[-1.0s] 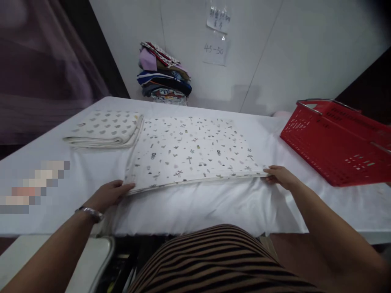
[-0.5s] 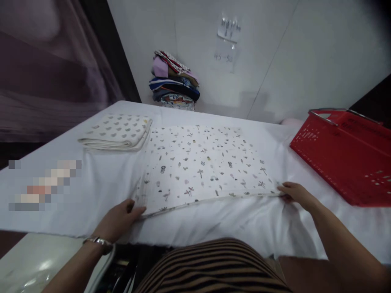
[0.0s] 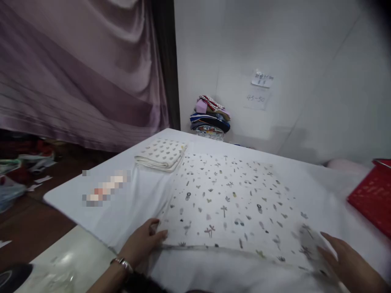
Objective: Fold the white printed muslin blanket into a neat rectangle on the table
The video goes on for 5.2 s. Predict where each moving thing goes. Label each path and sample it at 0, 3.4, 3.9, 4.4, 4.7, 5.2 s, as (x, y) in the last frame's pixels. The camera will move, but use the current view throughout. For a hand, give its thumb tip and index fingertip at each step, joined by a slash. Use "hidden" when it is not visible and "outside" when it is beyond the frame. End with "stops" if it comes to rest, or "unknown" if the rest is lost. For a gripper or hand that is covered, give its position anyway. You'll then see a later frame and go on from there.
white printed muslin blanket: (231, 202) (216, 198) (217, 197) (223, 200) (231, 200) (232, 199)
right hand: (312, 244)/(307, 229) (226, 165)/(227, 160) (267, 181)/(270, 176) (270, 186)/(272, 181) (209, 220)/(204, 209) (160, 242)/(160, 229)

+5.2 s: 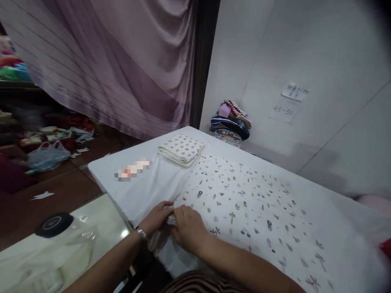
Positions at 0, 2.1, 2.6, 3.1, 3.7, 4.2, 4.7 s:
white printed muslin blanket: (244, 208) (261, 203) (281, 225) (282, 221) (279, 221) (287, 222) (295, 222)
right hand: (172, 228)/(173, 216) (279, 229)/(278, 228) (345, 288)/(342, 292) (344, 278)/(335, 284) (349, 292)/outside outside (373, 286)/outside

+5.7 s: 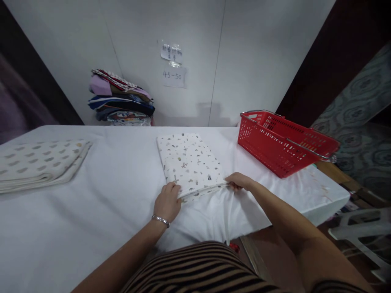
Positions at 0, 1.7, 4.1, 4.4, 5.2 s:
white printed muslin blanket: (189, 164) (153, 186) (133, 135) (135, 101) (155, 159)
left hand: (176, 198)/(181, 190) (129, 235)/(140, 214) unknown
right hand: (225, 179)/(230, 184) (159, 227)/(155, 234) (201, 118)/(200, 116) (199, 95)/(200, 92) (201, 160)/(207, 156)

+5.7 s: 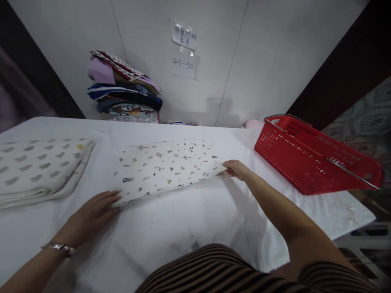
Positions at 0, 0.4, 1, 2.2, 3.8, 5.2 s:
white printed muslin blanket: (168, 168) (167, 168) (168, 168) (175, 170) (157, 105) (169, 177)
left hand: (117, 209)/(121, 197) (117, 207)/(120, 196) (115, 207)/(119, 196) (110, 200)/(108, 211) (12, 61)/(12, 53) (107, 175)/(94, 177)
right hand: (222, 165)/(223, 165) (218, 153)/(220, 150) (217, 172)/(223, 172) unknown

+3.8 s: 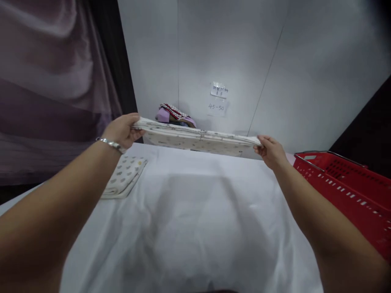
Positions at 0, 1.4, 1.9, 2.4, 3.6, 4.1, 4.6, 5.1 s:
white printed muslin blanket: (199, 140) (195, 199) (194, 202) (195, 201) (198, 203) (194, 196) stops
left hand: (141, 120)/(142, 117) (152, 187)/(144, 187) (166, 174)/(160, 173) (168, 171)/(162, 165) (177, 178)/(173, 171) (188, 202)/(187, 196) (207, 220)/(207, 219) (208, 217)/(209, 218)
right hand: (258, 139)/(259, 139) (238, 192)/(239, 187) (227, 176)/(231, 173) (227, 173)/(228, 171) (219, 181)/(222, 175) (225, 195)/(222, 192) (228, 217)/(224, 216) (227, 216)/(223, 217)

